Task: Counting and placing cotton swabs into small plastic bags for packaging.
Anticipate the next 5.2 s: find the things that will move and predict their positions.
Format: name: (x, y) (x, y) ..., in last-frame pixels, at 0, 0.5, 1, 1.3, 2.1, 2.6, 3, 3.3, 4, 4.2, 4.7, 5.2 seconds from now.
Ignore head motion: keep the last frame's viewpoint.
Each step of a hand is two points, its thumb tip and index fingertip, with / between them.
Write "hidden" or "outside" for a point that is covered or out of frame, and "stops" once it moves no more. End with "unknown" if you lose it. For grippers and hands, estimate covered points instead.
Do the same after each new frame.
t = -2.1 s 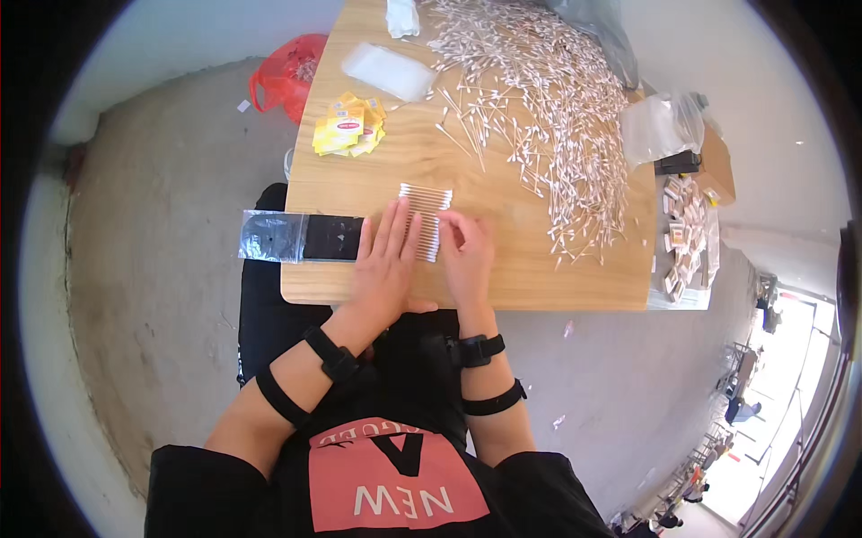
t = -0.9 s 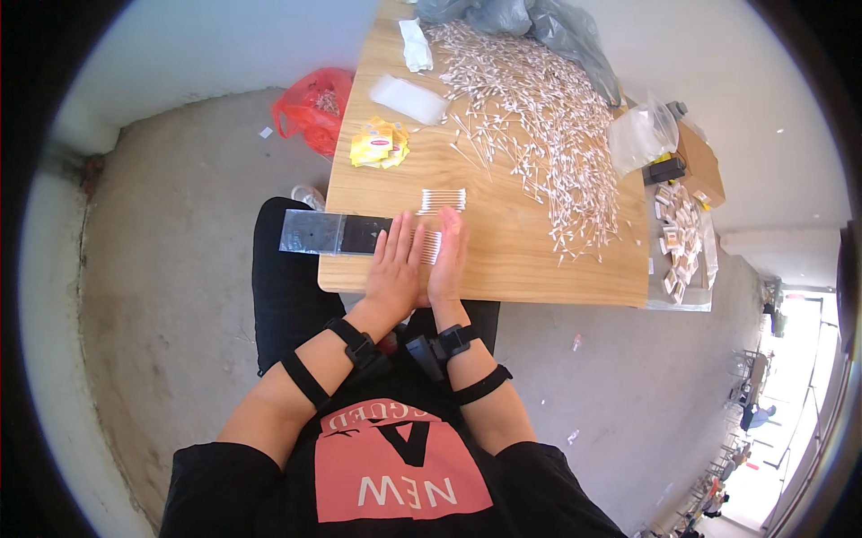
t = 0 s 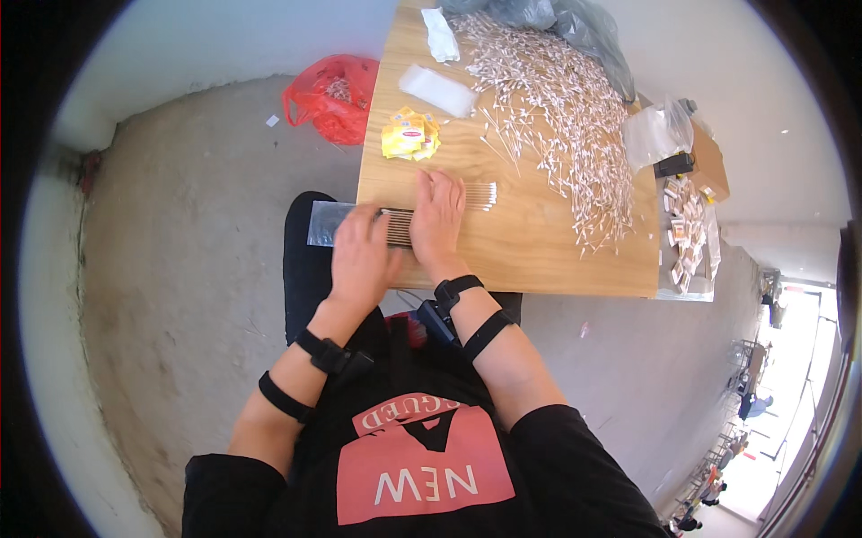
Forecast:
small clear plastic bag: (327, 223) (320, 225) (323, 210) (346, 227) stops
row of cotton swabs: (399, 227) (397, 228) (383, 226) (369, 226) stops
yellow paper label: hidden hidden hidden hidden hidden (417, 131) (437, 131) (407, 206) (379, 232) (372, 232) (362, 228) (359, 228)
left hand: (399, 256)/(390, 209) (367, 234)/(358, 222) (370, 220)/(361, 216) (332, 200)/(332, 209) (339, 202)/(343, 215) (330, 206)/(339, 217) (328, 204)/(338, 216) (331, 203)/(341, 214) (341, 204)/(342, 211) (340, 205)/(341, 212) (325, 208)/(308, 209) (483, 224)/(477, 172)
right hand: (418, 196)/(422, 171) (416, 197)/(415, 174) (393, 195)/(393, 171) (394, 198)/(396, 176) (398, 184)/(405, 175) (417, 134)/(427, 144) (451, 136)/(450, 134) (419, 207)/(416, 205) (393, 223)/(391, 213) (387, 219)/(391, 205) (428, 204)/(435, 191) (490, 202)/(488, 193)

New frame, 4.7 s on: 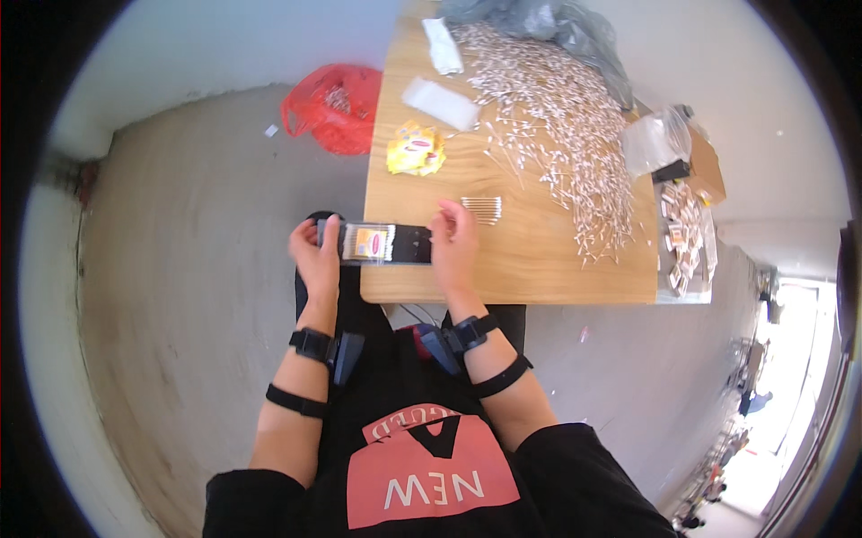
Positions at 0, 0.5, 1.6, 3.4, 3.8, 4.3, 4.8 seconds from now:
row of cotton swabs: (482, 208) (494, 212) (488, 224) (530, 202) (530, 202) hidden hidden
pile of loose cotton swabs: (559, 114) (559, 114) (559, 114) (559, 114) (559, 114) (517, 121) (520, 120)
left hand: (334, 222)/(316, 223) (487, 236)/(481, 185) (481, 255)/(479, 206) (783, 399)/(792, 363) (599, 253)/(589, 241) (504, 276)/(491, 222) (505, 276)/(498, 224)
right hand: (435, 218)/(441, 205) (494, 214)/(491, 205) (487, 199)/(490, 198) (541, 233)/(544, 226) (559, 208)/(561, 199) (571, 79)/(591, 86) (558, 76)/(563, 67)

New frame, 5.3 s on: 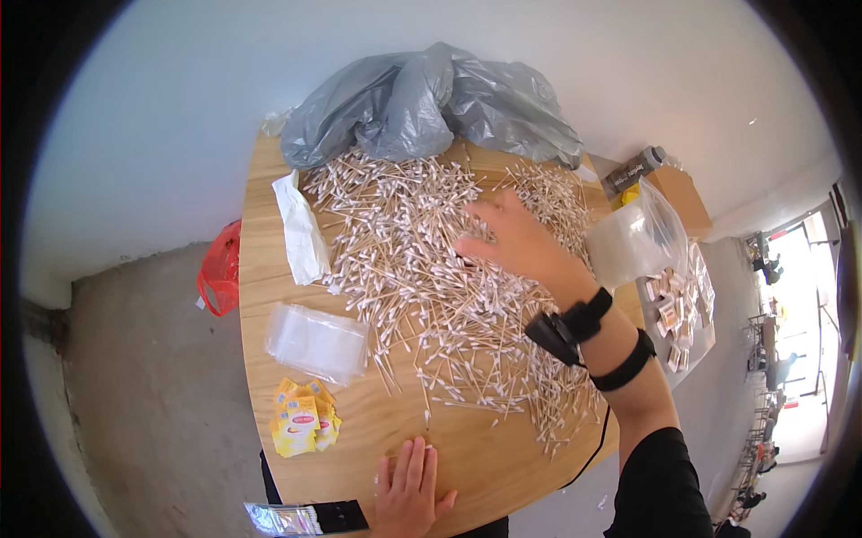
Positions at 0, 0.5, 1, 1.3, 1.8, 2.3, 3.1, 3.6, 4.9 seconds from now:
pile of loose cotton swabs: (451, 276) (416, 262) (428, 278) (457, 303) (455, 297) (444, 310) (456, 310) (463, 302) (445, 326)
large gray plastic bag: (428, 108) (427, 74) (433, 99) (451, 133) (463, 71) (472, 103) (522, 141) (520, 139) (518, 129)
right hand: (470, 242)/(470, 215) (369, 97)/(387, 89) (351, 159)/(381, 141) (388, 225)/(405, 201) (447, 90)/(469, 69) (439, 143)/(454, 144) (545, 180)/(560, 166) (486, 215)/(497, 199) (551, 168)/(553, 163)

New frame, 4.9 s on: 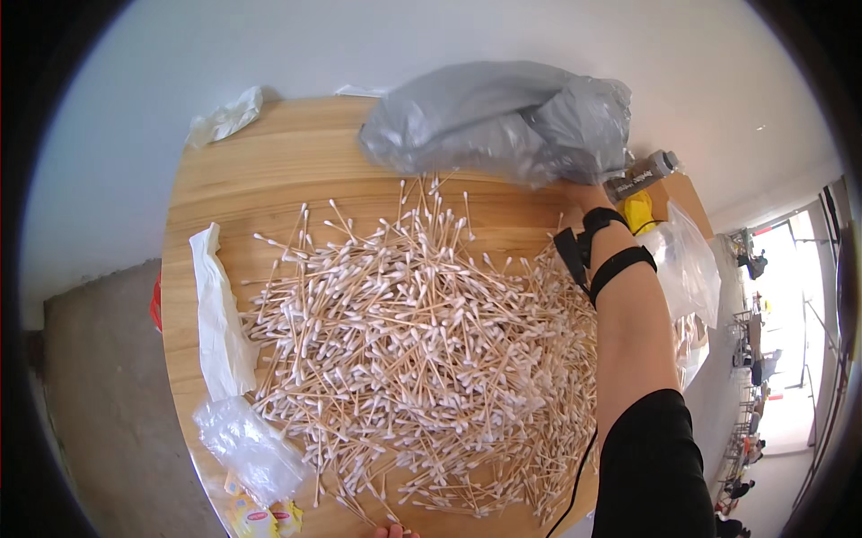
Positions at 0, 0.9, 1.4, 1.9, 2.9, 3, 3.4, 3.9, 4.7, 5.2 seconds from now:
pile of loose cotton swabs: (418, 356) (412, 363) (422, 358) (409, 367) (443, 365) (450, 366) (432, 349) (430, 360) (431, 377) (439, 392)
large gray plastic bag: (505, 124) (492, 96) (466, 124) stops
left hand: outside/(412, 533) outside outside/(417, 530) outside/(415, 517) (427, 532)/(408, 501) (425, 533)/(406, 502) (423, 537)/(405, 506) (421, 537)/(401, 508) outside/(407, 510) (420, 526)/(404, 500)
right hand: (542, 171)/(545, 165) (454, 128)/(461, 128) (433, 266)/(403, 247) (336, 189)/(359, 167) (445, 423)/(429, 410) (470, 416)/(456, 396) (558, 268)/(571, 257) (531, 271)/(538, 256) (467, 319)/(456, 292) (492, 444)/(486, 433)

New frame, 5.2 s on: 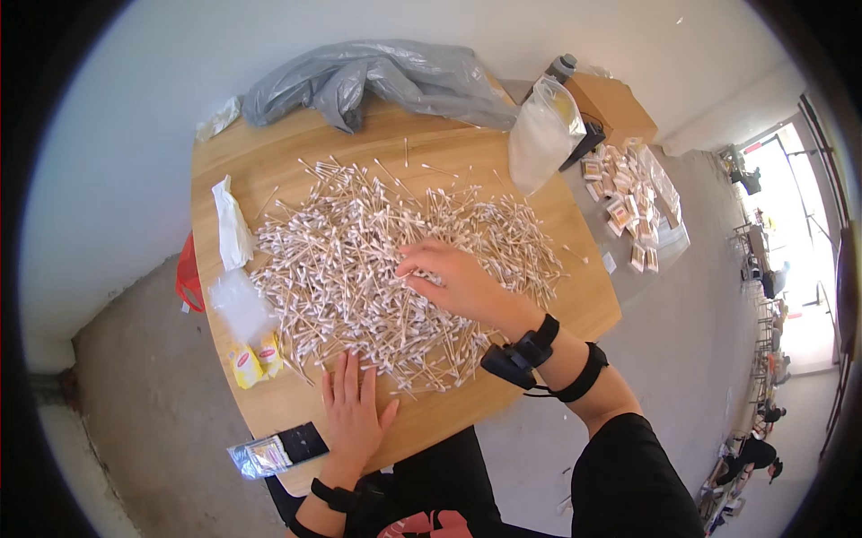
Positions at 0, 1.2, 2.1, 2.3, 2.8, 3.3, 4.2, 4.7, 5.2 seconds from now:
pile of loose cotton swabs: (391, 276) (397, 260) (386, 254) (381, 250) (372, 245) (382, 249) (385, 273) (389, 239) (367, 259)
left hand: (392, 401)/(369, 368) (402, 241)/(363, 213) (316, 279)/(310, 244) (313, 241)/(291, 223) (329, 235)/(310, 211) (313, 240)/(278, 222) (398, 410)/(357, 370) (398, 411)/(364, 376) (398, 415)/(366, 382)
right hand: (413, 282)/(404, 272) (425, 220)/(421, 227) (452, 244)/(448, 220) (448, 209)/(438, 217) (407, 215)/(412, 186) (445, 183)/(439, 182) (402, 411)/(395, 403) (433, 268)/(431, 257) (315, 367)/(302, 347)

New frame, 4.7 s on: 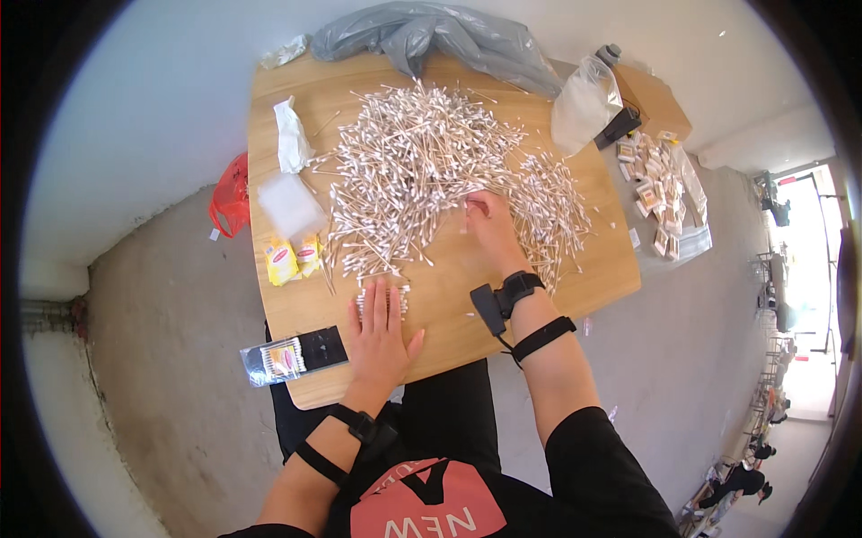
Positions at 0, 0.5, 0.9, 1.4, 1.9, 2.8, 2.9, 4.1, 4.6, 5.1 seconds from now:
row of cotton swabs: (384, 300) (383, 310) (389, 307) (390, 304) (387, 315) (386, 319) (385, 318) (378, 327) stops
left hand: (419, 331)/(392, 289) (417, 336)/(391, 299) (420, 338)/(391, 294) (421, 334)/(394, 292) (415, 346)/(393, 305) (408, 353)/(372, 307) (407, 355)/(371, 309) (410, 372)/(373, 311) (410, 381)/(372, 310) (394, 364)/(367, 311)
right hand: (468, 205)/(467, 196) (347, 272)/(338, 252) (403, 247)/(401, 245) (488, 270)/(489, 256) (481, 277)/(490, 268) (424, 287)/(418, 279) (439, 286)/(429, 277) (375, 254)/(378, 234) (381, 291)/(378, 287) (402, 301)/(388, 285)

